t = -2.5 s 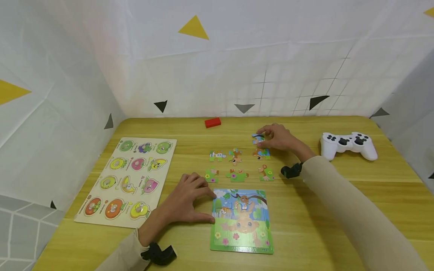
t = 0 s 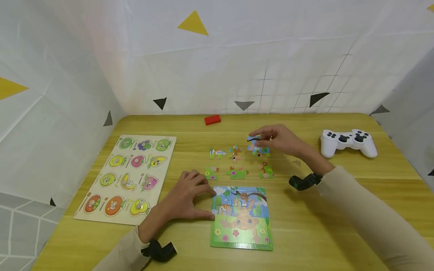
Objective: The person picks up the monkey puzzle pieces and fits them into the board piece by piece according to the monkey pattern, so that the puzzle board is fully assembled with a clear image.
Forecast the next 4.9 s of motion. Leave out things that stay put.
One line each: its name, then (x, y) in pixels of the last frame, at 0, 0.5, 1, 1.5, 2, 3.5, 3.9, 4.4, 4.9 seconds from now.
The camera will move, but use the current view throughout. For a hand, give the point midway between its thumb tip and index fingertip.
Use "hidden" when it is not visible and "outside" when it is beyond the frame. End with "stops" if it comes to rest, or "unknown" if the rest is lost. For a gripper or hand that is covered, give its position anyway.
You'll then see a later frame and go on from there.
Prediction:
blue puzzle piece with tree branch: (254, 143) (255, 158) (254, 174) (256, 191) (255, 196) stops
right hand: (258, 141) (258, 155) (258, 171) (258, 188) (257, 195) (255, 197) (255, 201) stops

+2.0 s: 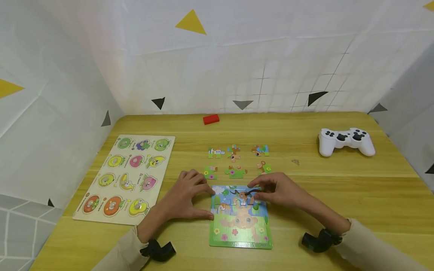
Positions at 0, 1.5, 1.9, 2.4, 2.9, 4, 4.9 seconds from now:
right hand: (256, 194) (254, 196) (254, 200) (253, 200) (253, 201) (251, 187) (234, 155)

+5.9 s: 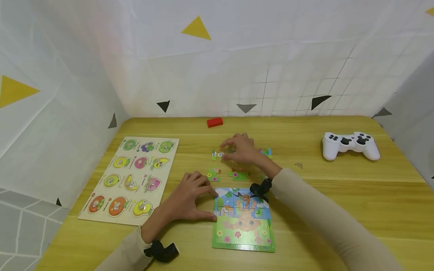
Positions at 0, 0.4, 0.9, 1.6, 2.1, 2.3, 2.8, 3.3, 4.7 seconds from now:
puzzle piece with little house: (218, 156) (219, 156) (219, 155) (217, 155) (218, 154) (218, 154) (221, 159) (222, 171) (226, 203)
right hand: (225, 153) (225, 154) (225, 155) (225, 154) (225, 152) (225, 152) (227, 159) (230, 170) (234, 201)

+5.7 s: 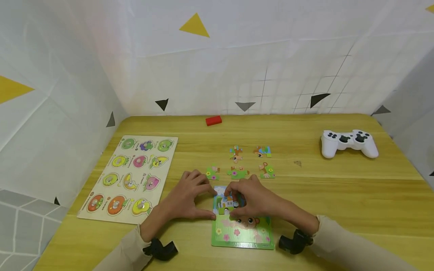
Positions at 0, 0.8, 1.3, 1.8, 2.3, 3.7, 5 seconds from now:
puzzle piece with little house: (227, 205) (227, 211) stops
right hand: (232, 208) (233, 213) (233, 217) (232, 218) (228, 215) (233, 205) (240, 155)

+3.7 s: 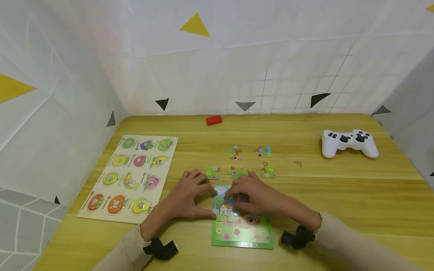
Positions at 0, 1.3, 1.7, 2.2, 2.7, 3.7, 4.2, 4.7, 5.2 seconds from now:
puzzle piece with orange animal face: (236, 154) (236, 154) (236, 154) (236, 154) (236, 154) (237, 152) (238, 158) (237, 170) (238, 183)
right hand: (233, 205) (241, 155) (242, 153) (243, 155) (240, 153) (243, 147) (242, 152) (241, 164) (242, 176)

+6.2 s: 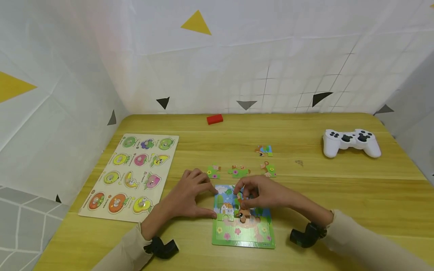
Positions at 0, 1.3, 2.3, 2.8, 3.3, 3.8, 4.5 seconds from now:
right hand: (242, 201) (242, 212) (244, 219) (243, 219) (246, 200) (255, 176) (269, 153)

